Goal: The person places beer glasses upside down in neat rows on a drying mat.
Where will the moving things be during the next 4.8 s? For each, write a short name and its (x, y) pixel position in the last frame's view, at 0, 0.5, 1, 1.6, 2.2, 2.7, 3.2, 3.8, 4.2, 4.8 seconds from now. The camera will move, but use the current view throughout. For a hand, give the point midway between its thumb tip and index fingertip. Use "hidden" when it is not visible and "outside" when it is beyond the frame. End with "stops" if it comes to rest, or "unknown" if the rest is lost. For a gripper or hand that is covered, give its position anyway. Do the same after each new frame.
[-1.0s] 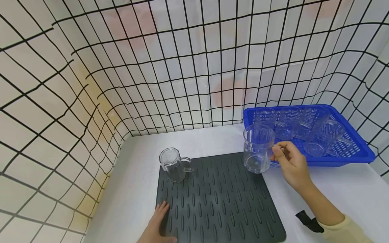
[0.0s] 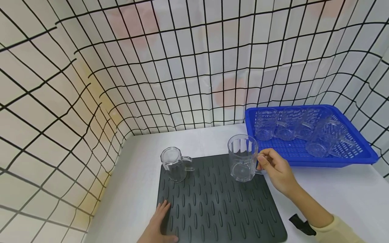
clear glass beer mug: (243, 159) (234, 163) (229, 167) (227, 171) (226, 173) (226, 174) (226, 177) (221, 190) (220, 196) (221, 200)
right hand: (261, 157) (252, 162) (247, 166) (245, 169) (243, 171) (244, 172) (244, 178) (240, 195) (239, 201) (240, 196)

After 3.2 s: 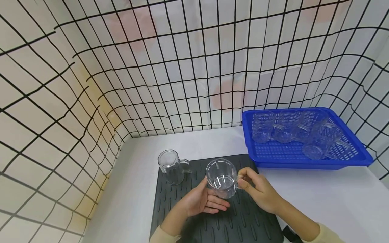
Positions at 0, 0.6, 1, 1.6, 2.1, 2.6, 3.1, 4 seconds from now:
clear glass beer mug: (222, 179) (217, 192) (216, 198) (217, 202) (216, 203) (215, 197) (209, 176) (206, 163)
left hand: (220, 185) (215, 176) (216, 178) (216, 181) (215, 177) (216, 179) (212, 170) (207, 157)
right hand: (241, 180) (237, 197) (235, 203) (236, 198) (233, 179) (232, 181) (226, 171) (220, 157)

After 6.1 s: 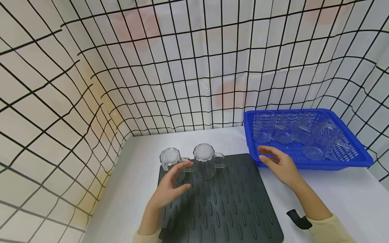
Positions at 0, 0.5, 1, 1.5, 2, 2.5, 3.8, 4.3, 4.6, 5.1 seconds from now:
clear glass beer mug: (322, 140) (322, 140) (322, 140) (322, 140) (322, 140) (321, 141) (330, 137) (327, 135) (325, 134) (317, 133)
left hand: (193, 173) (185, 194) (181, 207) (183, 215) stops
right hand: (262, 151) (293, 150) (318, 148) (345, 141) (345, 142) (340, 147) (352, 135) (351, 132) (350, 131) (341, 132)

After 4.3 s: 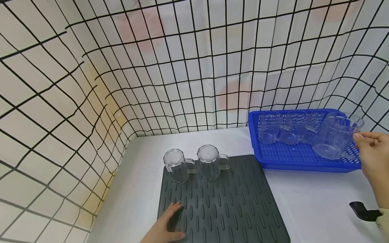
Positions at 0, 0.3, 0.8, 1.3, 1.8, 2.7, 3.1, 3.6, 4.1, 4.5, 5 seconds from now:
clear glass beer mug: (336, 136) (334, 135) (326, 135) (313, 136) (302, 139) (279, 146) (270, 149) (260, 155) (251, 162) (246, 166) (239, 173)
right hand: (361, 133) (360, 132) (351, 133) (334, 134) (322, 137) (298, 142) (289, 145) (279, 149) (270, 155) (266, 158) (258, 165)

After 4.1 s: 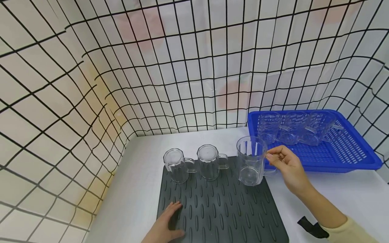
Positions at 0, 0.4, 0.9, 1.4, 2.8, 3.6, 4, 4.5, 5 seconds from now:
clear glass beer mug: (251, 161) (246, 166) (239, 172) (235, 179) (228, 210) (226, 209) (226, 210) (230, 211) (230, 202)
left hand: (187, 217) (188, 208) (221, 191) (229, 187) (233, 188) (230, 185) (229, 183) stops
right hand: (270, 155) (266, 158) (257, 165) (255, 176) (246, 216) (243, 193) (247, 182) (247, 184) (249, 186)

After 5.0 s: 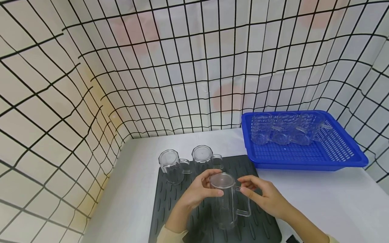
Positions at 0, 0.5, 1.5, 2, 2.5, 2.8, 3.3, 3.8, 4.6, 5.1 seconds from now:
clear glass beer mug: (224, 200) (227, 189) (235, 172) (235, 164) stops
left hand: (225, 180) (228, 173) (232, 161) (233, 155) (233, 153) (232, 152) (231, 152) (230, 151) (220, 171) (214, 188)
right hand: (242, 184) (246, 181) (251, 169) (251, 165) (251, 163) (251, 162) (254, 161) (258, 163) (261, 161) (265, 154)

